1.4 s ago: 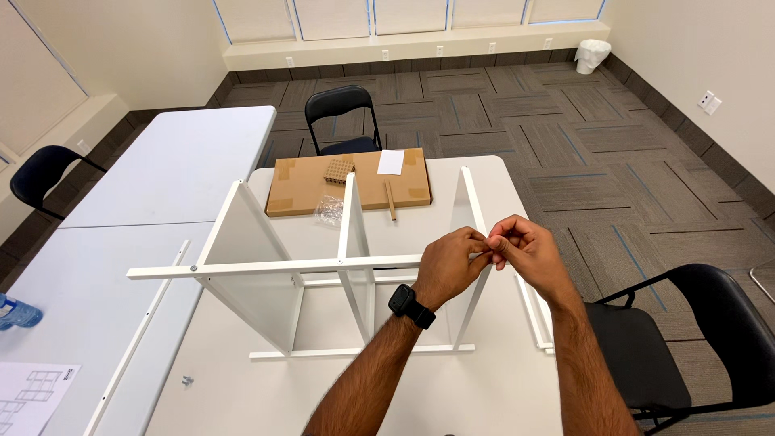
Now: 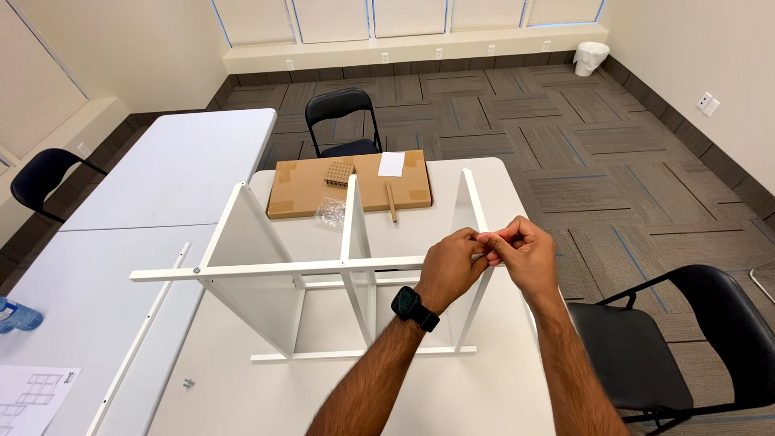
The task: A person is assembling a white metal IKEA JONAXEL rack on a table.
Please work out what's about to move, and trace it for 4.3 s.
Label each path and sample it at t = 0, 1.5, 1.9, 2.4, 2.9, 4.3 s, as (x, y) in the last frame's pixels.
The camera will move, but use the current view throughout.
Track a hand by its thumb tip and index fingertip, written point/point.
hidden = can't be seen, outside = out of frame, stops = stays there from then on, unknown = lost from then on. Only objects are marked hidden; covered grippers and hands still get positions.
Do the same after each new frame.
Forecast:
small metal Allen key: (487, 246) (477, 244) (355, 258) (199, 251) (200, 258) (198, 247)
left hand: (491, 258)/(491, 254) (479, 251)/(483, 247) (358, 265)/(359, 258) (209, 280)/(191, 257) (205, 270)/(200, 260) (211, 260)/(209, 257)
right hand: (481, 234)/(494, 238) (477, 230)/(482, 234) (358, 243)/(359, 242) (192, 240)/(199, 242) (190, 240)/(196, 242) (186, 251)/(196, 242)

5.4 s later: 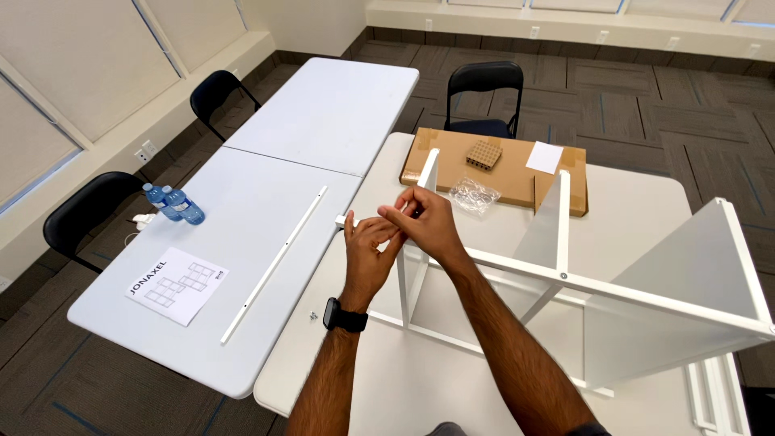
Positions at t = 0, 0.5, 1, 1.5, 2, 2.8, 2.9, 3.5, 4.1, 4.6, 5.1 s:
right hand: (380, 215)/(394, 213) (394, 203)/(397, 209) (390, 222)/(392, 215) (394, 209)/(390, 204) (401, 214)/(397, 215) (391, 211)/(390, 208) (391, 211)/(391, 207) (387, 213)/(391, 215) (384, 225)/(393, 215) (397, 205)/(403, 204) (403, 226)/(404, 225)

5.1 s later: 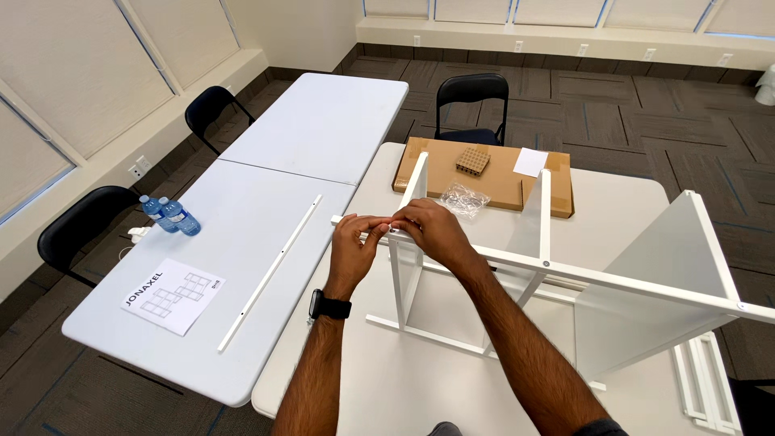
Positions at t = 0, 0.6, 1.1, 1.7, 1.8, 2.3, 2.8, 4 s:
small metal Allen key: (394, 225) (395, 222) (396, 224) (396, 227) (396, 226) (395, 222) (423, 288) (328, 346)
left hand: (389, 223)/(394, 221) (399, 230)/(396, 222) (399, 231)/(395, 224) (399, 230)/(398, 226) (399, 230)/(398, 226) (396, 233)/(395, 227) (374, 289)/(376, 279) (249, 339)/(247, 331)
right hand: (394, 223)/(395, 222) (396, 219)/(398, 225) (395, 227)/(398, 229) (396, 226)/(405, 228) (396, 225)/(405, 228) (392, 219)/(395, 219) (429, 282)/(426, 285) (331, 343)/(329, 345)

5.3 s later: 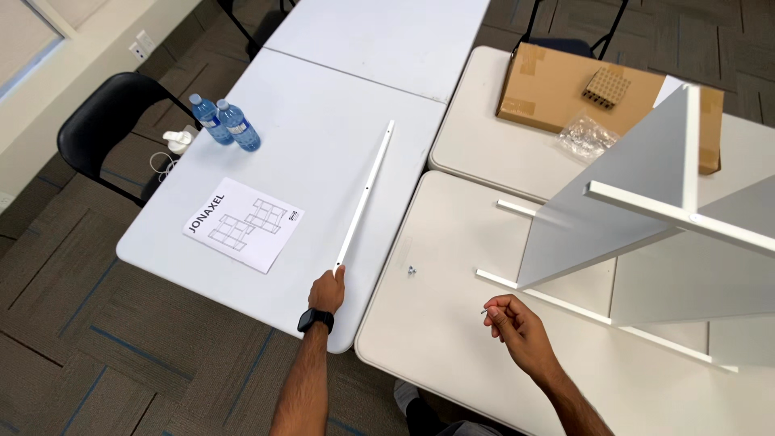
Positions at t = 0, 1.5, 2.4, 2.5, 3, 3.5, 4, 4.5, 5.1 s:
long white metal rail: (364, 200) outside outside outside outside outside outside outside outside
left hand: (340, 266)/(336, 286) (629, 161)/(600, 138) (630, 66)/(640, 52) (631, 61)/(640, 49) (627, 65)/(638, 56) (627, 68)/(637, 59) (677, 84)/(668, 66) (632, 90)/(645, 69) (619, 97)/(640, 77)
right hand: (493, 310)/(486, 312) outside outside outside outside outside outside outside outside

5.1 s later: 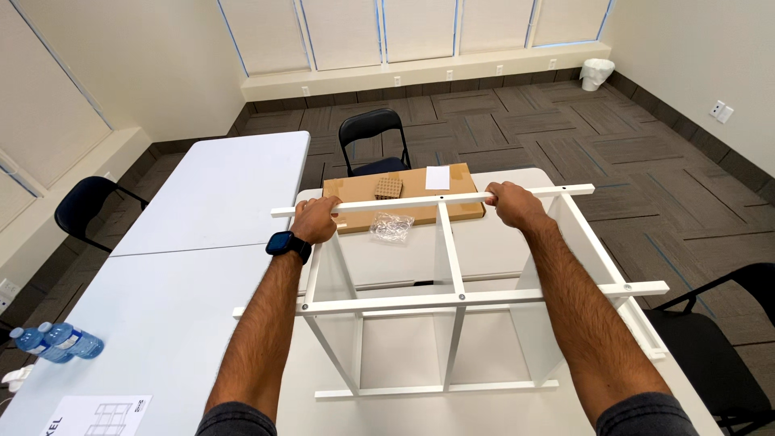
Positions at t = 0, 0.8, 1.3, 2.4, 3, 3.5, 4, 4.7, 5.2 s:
long white metal rail: (437, 199) (430, 201) (417, 206) stops
small metal Allen key: hidden hidden hidden (577, 411) (427, 418) outside outside outside (311, 418)
bunch of small screws: (259, 422) (259, 422) (259, 422) (259, 422) (259, 422) (259, 422) (270, 415) (264, 419) (283, 423)
left hand: (329, 222)/(341, 204) (459, 213)/(449, 194) (588, 288)/(592, 267) (574, 420)/(580, 433) (360, 432)/(366, 432) outside/(263, 428) (268, 427)/(274, 422) (268, 417)/(268, 411) (283, 423)/(279, 414)
right hand: (492, 200)/(488, 198) (486, 201)/(482, 190) (612, 254)/(600, 241) (588, 408)/(574, 392) (439, 407)/(431, 396) (355, 419)/(349, 418) outside (331, 421)/(328, 422) (318, 412)/(312, 416)

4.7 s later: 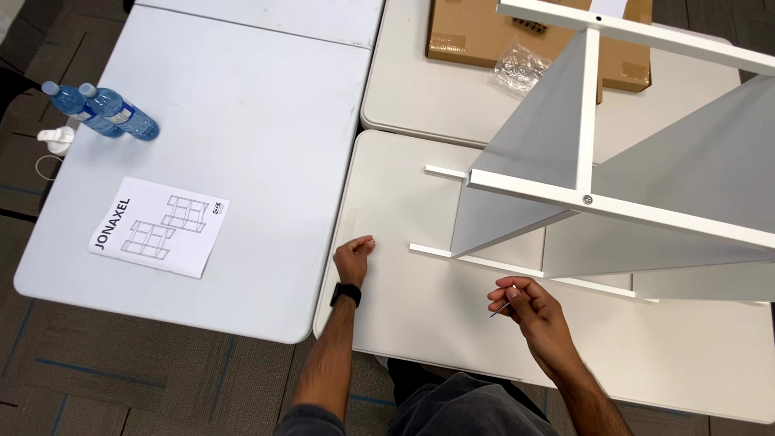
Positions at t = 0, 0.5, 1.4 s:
small metal Allen key: (501, 308) (510, 288) (739, 322)
bunch of small screws: (367, 245) (459, 279) outside
left hand: (373, 244)/(372, 239) (459, 278)/(456, 269) outside
right hand: (511, 289)/(495, 286) (522, 286)/(509, 286) (742, 325)/(729, 324)

